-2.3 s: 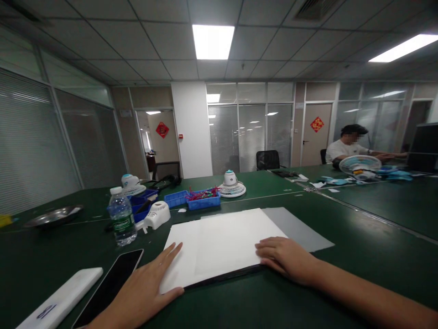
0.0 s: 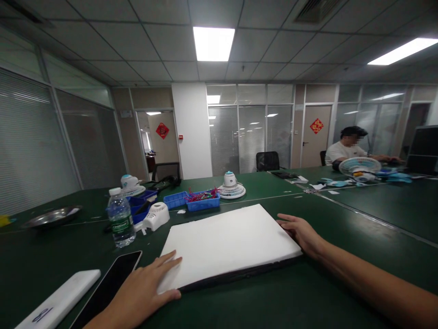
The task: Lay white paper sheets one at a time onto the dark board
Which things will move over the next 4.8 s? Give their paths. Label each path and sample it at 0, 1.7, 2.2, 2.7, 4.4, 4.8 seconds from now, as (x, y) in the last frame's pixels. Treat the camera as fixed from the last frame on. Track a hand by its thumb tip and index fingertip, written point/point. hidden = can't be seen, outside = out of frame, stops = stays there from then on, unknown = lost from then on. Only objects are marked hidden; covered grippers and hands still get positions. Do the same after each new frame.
dark flat board: (231, 272) (301, 253) (264, 263) (229, 249) (239, 267) (238, 269)
opaque white sheet: hidden (332, 223) (337, 223) (341, 223) stops
translucent white sheet: (226, 240) (341, 229) hidden hidden (230, 237) (230, 239)
translucent white sheet: hidden hidden hidden hidden (346, 225) (337, 221)
left hand: (177, 291)/(182, 257) (268, 239)/(275, 231) (199, 277)/(222, 262) (188, 303)/(206, 279) (189, 278)/(186, 269) (192, 282)/(194, 261)
right hand: (282, 226)/(278, 216) (318, 249)/(306, 230) unknown

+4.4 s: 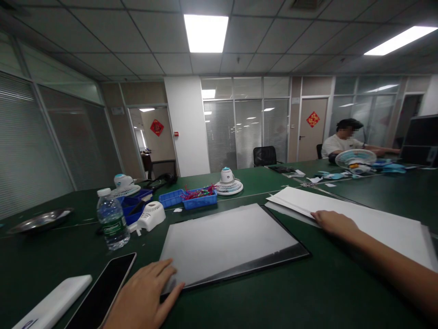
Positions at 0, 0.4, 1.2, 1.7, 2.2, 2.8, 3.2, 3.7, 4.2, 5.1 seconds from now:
opaque white sheet: (346, 219) (346, 219) (346, 219) (346, 219) (346, 219) (345, 223) (285, 231) (241, 233) (230, 239) (225, 244)
translucent white sheet: (224, 240) (225, 242) (181, 248) hidden hidden hidden hidden hidden hidden hidden
translucent white sheet: (346, 219) (337, 216) (257, 240) (228, 243) (227, 242) (228, 242) (201, 253) (207, 271) (207, 275) hidden
left hand: (182, 285)/(179, 273) (184, 289)/(188, 264) (186, 289)/(188, 266) (185, 286)/(184, 257) (183, 286)/(183, 267) (182, 287)/(183, 270) (181, 288)/(180, 254) (184, 294)/(183, 258) (182, 291)/(181, 274) (183, 289)/(177, 269)
right hand: (311, 212)/(318, 220) (307, 206)/(305, 205) (274, 237)/(272, 228) (272, 243)/(267, 233) (287, 224)/(283, 216) (307, 219)/(304, 220) (275, 248)/(269, 243) (276, 249)/(268, 241) (276, 248)/(268, 235) (282, 235)/(274, 221)

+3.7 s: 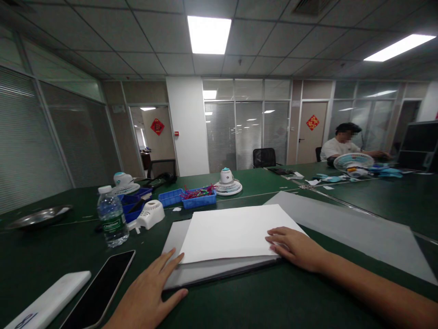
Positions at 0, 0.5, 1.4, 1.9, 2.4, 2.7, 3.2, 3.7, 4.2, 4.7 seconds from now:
opaque white sheet: (240, 231) (230, 236) (224, 240) (223, 243) (221, 244) (216, 245) (218, 246) hidden hidden hidden
translucent white sheet: (349, 227) (349, 227) (349, 227) (348, 229) (343, 227) (271, 237) (254, 241) (230, 244) (223, 244) (224, 243)
left hand: (183, 289)/(183, 256) (182, 287)/(181, 270) (183, 284)/(176, 266) (180, 285)/(177, 271) (177, 287)/(175, 271) (177, 288)/(174, 272) (179, 290)/(176, 271) (179, 292)/(171, 258) (180, 289)/(177, 266) (179, 288)/(177, 266)
right hand: (273, 248)/(265, 241) (273, 247)/(266, 234) (279, 235)/(272, 221) (298, 221)/(301, 218) (299, 212)/(299, 213) (270, 261)/(259, 243) (275, 237)/(272, 235) (275, 241)/(270, 237) (276, 264)/(261, 248) (274, 238)/(269, 227)

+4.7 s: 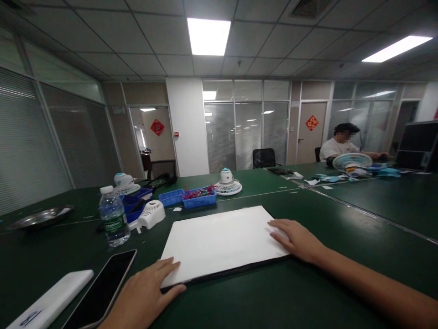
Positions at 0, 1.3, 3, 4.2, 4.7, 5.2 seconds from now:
dark flat board: (231, 271) (229, 263) (271, 263) (271, 246) (240, 250) (202, 254)
opaque white sheet: hidden hidden (311, 239) (333, 215) (330, 219) (330, 219)
translucent white sheet: (224, 240) (224, 233) (312, 236) (333, 213) (322, 214) (325, 216)
left hand: (182, 284)/(179, 263) (178, 285)/(176, 256) (252, 237)/(257, 233) (244, 279)/(254, 272) unknown
right hand: (273, 236)/(269, 225) (286, 218)/(281, 207) (344, 264)/(334, 257) (312, 237)/(303, 217) (307, 229)/(298, 211) (307, 218)/(305, 217)

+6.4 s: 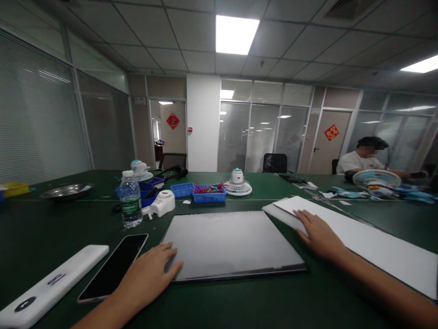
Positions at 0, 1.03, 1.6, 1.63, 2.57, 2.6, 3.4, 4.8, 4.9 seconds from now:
dark flat board: (234, 271) (250, 274) stops
opaque white sheet: (349, 233) (262, 232) (242, 237) (242, 237) (233, 241) (233, 241) (231, 241) (229, 242) hidden
translucent white sheet: hidden (363, 241) (363, 241) (363, 241) (363, 241) (363, 241) (357, 242) (242, 241) (241, 241)
translucent white sheet: (226, 241) (209, 260) (212, 273) (212, 273) hidden hidden hidden hidden hidden
left hand: (182, 262)/(178, 251) (185, 256)/(182, 251) (186, 259)/(182, 243) stops
right hand: (297, 230)/(295, 213) (277, 267)/(267, 257) (282, 268)/(265, 252) (281, 264)/(266, 249) (286, 248)/(273, 236) (287, 243)/(277, 230) (314, 230)/(317, 234) (284, 262)/(272, 247) (284, 253)/(276, 245)

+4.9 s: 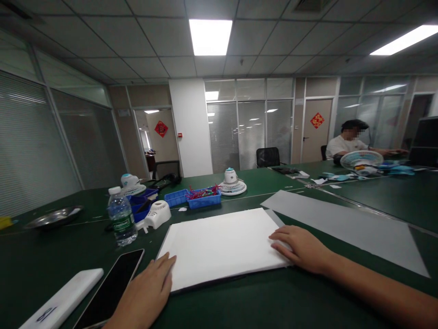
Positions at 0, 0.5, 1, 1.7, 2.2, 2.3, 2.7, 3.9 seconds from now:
translucent white sheet: (342, 226) (342, 226) (346, 226) (257, 239) (230, 243) (230, 243) (227, 244) (225, 244)
translucent white sheet: (227, 244) (226, 244) (224, 245) (181, 251) hidden hidden hidden hidden
left hand: (170, 275)/(175, 257) (155, 286)/(173, 260) (170, 273)/(173, 261) (175, 270)/(176, 261) (179, 273)/(174, 258) (179, 275)/(174, 258) (172, 280)/(176, 256) (184, 293)/(180, 260)
right hand: (275, 248)/(268, 241) (279, 237)/(271, 227) (302, 218)/(304, 221) (275, 242)/(269, 233) (276, 249)/(265, 238) (275, 248)/(265, 237) (280, 233)/(279, 229) (274, 237)/(274, 224)

